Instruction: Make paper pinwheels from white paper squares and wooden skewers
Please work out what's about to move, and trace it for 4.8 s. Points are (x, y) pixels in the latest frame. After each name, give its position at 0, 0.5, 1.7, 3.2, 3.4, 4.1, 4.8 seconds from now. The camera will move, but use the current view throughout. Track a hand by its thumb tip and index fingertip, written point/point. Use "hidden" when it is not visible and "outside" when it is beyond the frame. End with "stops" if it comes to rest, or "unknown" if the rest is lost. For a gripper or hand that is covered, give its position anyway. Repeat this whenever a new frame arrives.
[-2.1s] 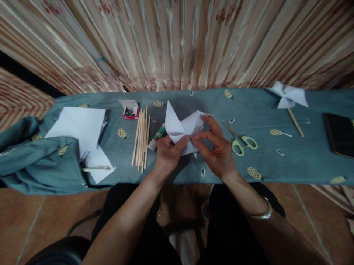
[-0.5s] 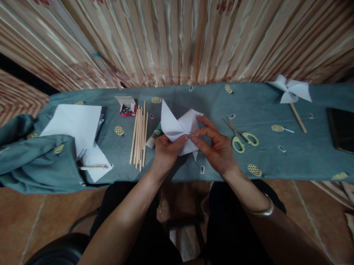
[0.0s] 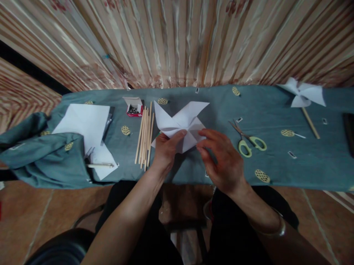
white paper pinwheel head: (181, 127) (182, 128) (189, 134) (191, 138) (192, 137) (191, 139) (194, 146)
left hand: (189, 131)/(184, 128) (189, 132)/(184, 130) (197, 139)/(194, 135) (199, 142)/(195, 136) (199, 143)/(196, 137) (199, 148)/(194, 140) (199, 150)/(194, 143)
right hand: (200, 149)/(195, 147) (194, 154)/(187, 153) (201, 144)/(198, 144) (200, 144)/(200, 143) (200, 144)/(199, 144) (198, 146)/(198, 146) (206, 148)/(210, 145)

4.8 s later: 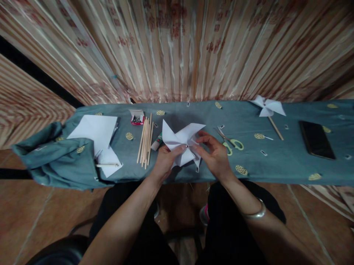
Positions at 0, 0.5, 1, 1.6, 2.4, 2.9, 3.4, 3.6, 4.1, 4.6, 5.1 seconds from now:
white paper pinwheel head: (185, 144) (191, 150) (190, 152) (192, 152) (193, 148) (195, 147) (197, 146) (198, 144) (197, 145) (198, 146) (199, 148)
left hand: (188, 146)/(185, 143) (194, 153)/(191, 149) (195, 154)/(190, 149) (195, 153)/(192, 150) (195, 149)/(193, 148) (196, 147)/(194, 147) (198, 146)/(195, 147) (199, 145)/(196, 144) (199, 147)/(194, 144) (199, 148)/(194, 145) (201, 151)/(196, 147)
right hand: (193, 145)/(197, 144) (193, 153)/(192, 149) (193, 154)/(191, 149) (193, 153)/(192, 150) (195, 149)/(193, 148) (197, 147)/(194, 145) (199, 146)/(196, 145) (200, 144)/(197, 142) (199, 147)/(195, 143) (198, 147)/(195, 145) (199, 149)/(196, 146)

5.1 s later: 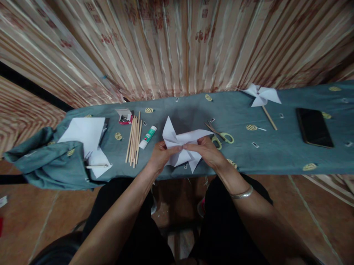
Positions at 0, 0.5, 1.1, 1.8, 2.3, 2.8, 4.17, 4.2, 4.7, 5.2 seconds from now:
white paper pinwheel head: (183, 145) (180, 145) (178, 146) (174, 142) (175, 141) (184, 144) (182, 171) (183, 169) (188, 166) (187, 167)
wooden skewer: hidden hidden hidden hidden (138, 143) (138, 145) (173, 167) (173, 167) (177, 170) (177, 171)
left hand: (185, 148)/(181, 144) (182, 148)/(179, 144) (180, 149)/(178, 145) (154, 140)/(158, 141) (139, 143)/(140, 141) (140, 140)/(141, 141) (175, 176)/(170, 174) (175, 176)/(171, 176) (175, 181)/(171, 180) (174, 182)/(174, 173)
right hand: (181, 146)/(181, 143) (180, 148)/(178, 144) (178, 149)/(177, 146) (174, 146)/(176, 144) (175, 144)/(180, 143) (183, 147)/(188, 146) (194, 170)/(187, 163) (195, 169)/(189, 162) (201, 166)/(194, 156) (199, 167)/(196, 157)

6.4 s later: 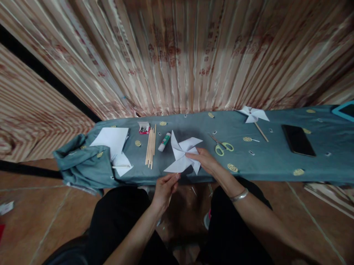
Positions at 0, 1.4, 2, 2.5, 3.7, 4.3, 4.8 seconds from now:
white paper pinwheel head: (185, 153) (196, 141) stops
wooden skewer: (178, 174) (170, 150) (177, 145) stops
left hand: (182, 174)/(181, 175) (174, 155)/(170, 146) (189, 146)/(190, 144) (187, 147)/(188, 145) (193, 145)/(195, 145) stops
right hand: (185, 155)/(185, 153) (197, 141)/(198, 141) (196, 141)/(197, 143) (197, 142)/(198, 144) (196, 144)/(195, 145) stops

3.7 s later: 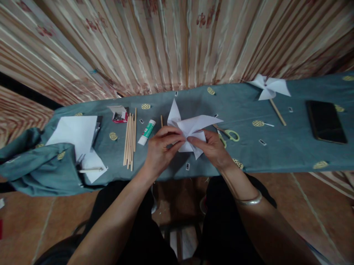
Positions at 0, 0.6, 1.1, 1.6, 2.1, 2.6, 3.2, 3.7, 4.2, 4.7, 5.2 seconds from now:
white paper pinwheel head: (187, 132) (188, 132) (187, 133) (187, 133) (188, 134) (189, 135) (187, 136) (185, 135) (182, 133) (181, 134) (178, 135)
left hand: (184, 141)/(186, 141) (182, 140)/(186, 140) (183, 141)/(187, 140) (183, 141)/(187, 141) (182, 141)/(186, 141) (183, 142)/(186, 142) (182, 143)/(185, 143) (180, 141)/(183, 141) (179, 138)/(177, 133) (182, 140)/(155, 110) (177, 139)/(160, 116)
right hand: (187, 139)/(187, 139) (187, 139)/(187, 141) (188, 139)/(187, 141) (188, 139)/(188, 141) (188, 140)/(188, 143) (189, 142)/(188, 145) (184, 146)/(183, 145) (182, 145)/(183, 147) (181, 143)/(180, 143) (182, 143)/(183, 143) (178, 142)/(179, 140)

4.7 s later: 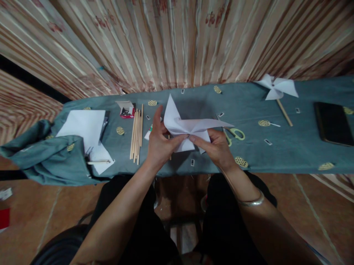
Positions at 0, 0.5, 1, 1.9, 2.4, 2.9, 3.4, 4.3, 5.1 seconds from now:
white paper pinwheel head: (188, 130) (185, 130) (179, 136) (189, 172) (210, 183) (217, 190) (217, 184) (182, 153) (181, 160)
wooden skewer: hidden hidden hidden (169, 137) (191, 155) (195, 168) (198, 170) (177, 193) (182, 201)
left hand: (190, 135)/(163, 105) (185, 134)/(169, 111) (178, 140)/(170, 124) (173, 134)/(171, 127) (199, 159)/(197, 152) (199, 175)/(193, 174) (201, 174)/(192, 172) (186, 187)/(183, 179) (184, 192)/(183, 182)
right hand: (189, 138)/(189, 138) (185, 137)/(186, 135) (178, 142)/(180, 136) (197, 170)/(195, 167) (226, 181)/(216, 174) (233, 182)/(225, 176) (231, 177)/(225, 171) (182, 153)/(182, 152) (184, 160)/(183, 157)

